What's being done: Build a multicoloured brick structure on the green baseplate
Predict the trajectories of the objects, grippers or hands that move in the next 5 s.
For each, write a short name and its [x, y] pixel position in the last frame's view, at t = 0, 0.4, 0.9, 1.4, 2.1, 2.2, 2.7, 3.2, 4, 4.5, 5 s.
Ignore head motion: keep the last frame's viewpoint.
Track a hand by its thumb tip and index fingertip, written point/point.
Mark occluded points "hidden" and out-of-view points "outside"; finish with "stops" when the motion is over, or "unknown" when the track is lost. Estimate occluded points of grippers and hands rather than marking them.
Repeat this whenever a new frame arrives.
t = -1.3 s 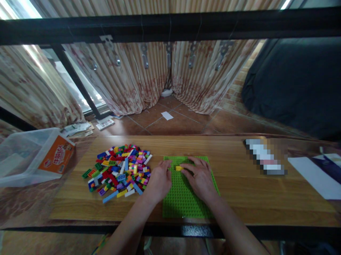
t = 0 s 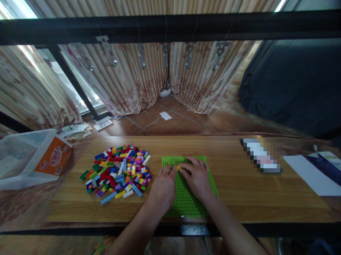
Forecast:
left hand: [170, 181]/[177, 169] [169, 183]/[176, 169] [169, 182]/[176, 169] [168, 179]/[177, 168] [168, 182]/[176, 169] [169, 180]/[176, 169] [170, 178]/[177, 171] [167, 168]/[176, 162] [172, 170]/[177, 159] [174, 172]/[178, 161] [175, 174]/[179, 163]
right hand: [181, 169]/[178, 166] [181, 169]/[178, 166] [180, 168]/[178, 165] [181, 169]/[178, 166] [181, 169]/[178, 166] [180, 169]/[178, 166] [180, 168]/[178, 165] [192, 162]/[190, 159] [183, 168]/[180, 166] [182, 170]/[182, 167] [182, 172]/[183, 167]

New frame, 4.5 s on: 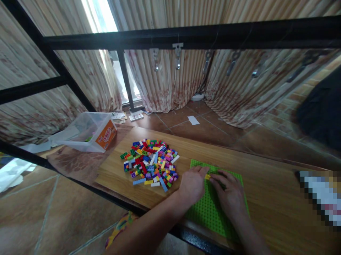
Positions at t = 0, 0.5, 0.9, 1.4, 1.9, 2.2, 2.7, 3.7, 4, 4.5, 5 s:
grey brick: hidden hidden hidden hidden hidden hidden [154, 156] [199, 171] [207, 175] [214, 177] [220, 177]
left hand: [202, 179]/[208, 170] [203, 181]/[209, 171] [205, 185]/[210, 174] [206, 184]/[211, 174] [192, 166]/[196, 158] [143, 156]/[152, 147] [148, 158]/[157, 151] [195, 172]/[202, 170] [201, 176]/[208, 177] [208, 177]/[216, 178] [204, 174]/[211, 169]
right hand: [212, 179]/[210, 177] [210, 182]/[210, 177] [212, 183]/[211, 179] [213, 183]/[213, 178] [213, 182]/[213, 178] [212, 182]/[213, 177] [212, 181]/[213, 177] [223, 176]/[218, 173] [220, 178]/[217, 172] [215, 181]/[211, 173] [222, 179]/[217, 174]

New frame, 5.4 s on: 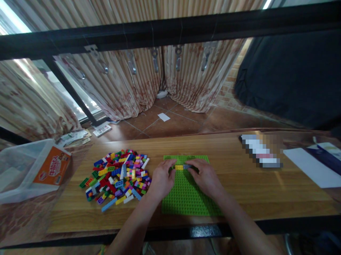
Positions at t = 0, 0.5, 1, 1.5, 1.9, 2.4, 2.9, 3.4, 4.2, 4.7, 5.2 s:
grey brick: [187, 166] [188, 167] [188, 168] [189, 167] [189, 167] [188, 167] [188, 167] [188, 168] [189, 167] [194, 167] [189, 172]
small light blue brick: hidden hidden hidden hidden hidden hidden hidden hidden [125, 184] [184, 176] [183, 173]
left hand: [173, 171]/[177, 163] [171, 169]/[176, 161] [121, 164]/[127, 160] [98, 176]/[107, 167] [90, 176]/[101, 168] [95, 209]/[101, 200] [101, 198]/[106, 193] [103, 190]/[109, 184] [131, 182]/[132, 176] [186, 173]/[190, 176] [182, 172]/[186, 168]
right hand: [189, 169]/[184, 165] [189, 170]/[185, 166] [189, 170]/[187, 166] [189, 171]/[187, 167] [189, 170]/[188, 167] [189, 171]/[188, 167] [188, 170]/[187, 167] [189, 170]/[187, 167] [190, 168]/[188, 165] [196, 168]/[192, 166] [189, 176]/[183, 171]

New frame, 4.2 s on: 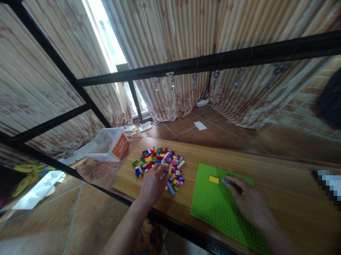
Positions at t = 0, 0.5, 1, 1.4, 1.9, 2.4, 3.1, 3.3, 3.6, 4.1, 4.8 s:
grey brick: [226, 181] [233, 184] [227, 186] [230, 182] hidden hidden [236, 185] [234, 183] [232, 183] stops
small light blue brick: [166, 172] [221, 186] [220, 183] [224, 179] stops
left hand: [169, 174]/[171, 169] [223, 185]/[227, 190] [218, 182]/[223, 181] [212, 175]/[217, 173] [210, 182]/[220, 176] [207, 187]/[221, 180] [209, 188]/[221, 181] [208, 188]/[220, 181] [209, 187]/[220, 181] [216, 191]/[227, 182] [221, 192]/[229, 183]
right hand: [228, 183]/[224, 180] [235, 186]/[230, 182] [225, 189]/[219, 182] [226, 183]/[223, 179] [225, 183]/[223, 179] [225, 182]/[222, 180] [235, 189]/[234, 177] [237, 188]/[233, 184] [234, 186]/[229, 182] stops

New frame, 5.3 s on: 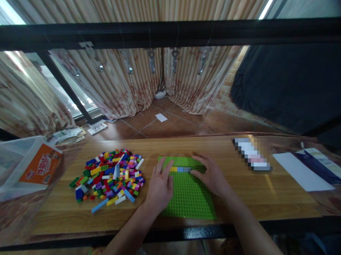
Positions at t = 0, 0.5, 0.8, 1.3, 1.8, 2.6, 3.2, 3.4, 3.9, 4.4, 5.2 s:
left hand: [168, 176]/[173, 162] [168, 175]/[172, 163] [170, 177]/[173, 164] [173, 181]/[181, 171] [174, 180]/[181, 171] [174, 181]/[181, 171] [170, 176]/[177, 166] [171, 174]/[177, 165] [169, 173]/[174, 164] [171, 180]/[179, 169] [171, 174]/[177, 164]
right hand: [193, 170]/[193, 159] [197, 165]/[194, 162] [192, 165]/[187, 162] [184, 167]/[182, 168] [184, 167]/[181, 167] [183, 168]/[181, 168] [194, 162]/[189, 160] [192, 164]/[187, 162] [183, 170]/[179, 167] [181, 169]/[178, 168] [188, 169]/[186, 159]

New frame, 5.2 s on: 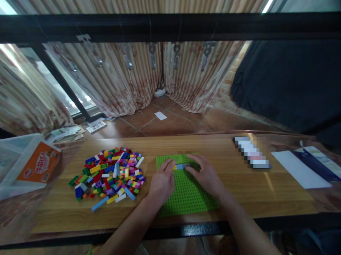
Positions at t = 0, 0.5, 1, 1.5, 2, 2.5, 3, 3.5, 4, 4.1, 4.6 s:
stack of blue, green, yellow and white bricks: hidden hidden hidden hidden hidden [123, 156] [123, 157] [135, 155] [167, 165] stops
left hand: [170, 171]/[176, 162] [163, 168]/[167, 158] [166, 170]/[163, 158] [169, 172]/[166, 159] [126, 154]/[130, 148] [124, 158]/[125, 154] [120, 160]/[124, 153] [133, 156]/[138, 148] [167, 166]/[168, 159] [169, 166]/[168, 158] [170, 168]/[170, 161]
right hand: [188, 166]/[185, 157] [193, 163]/[190, 159] [194, 163]/[193, 159] [191, 165]/[191, 160] [193, 163]/[195, 160] [193, 162]/[193, 159] [192, 162]/[191, 160] [187, 163]/[186, 160] [168, 173]/[169, 164] [169, 171]/[169, 164] [172, 169]/[169, 165]

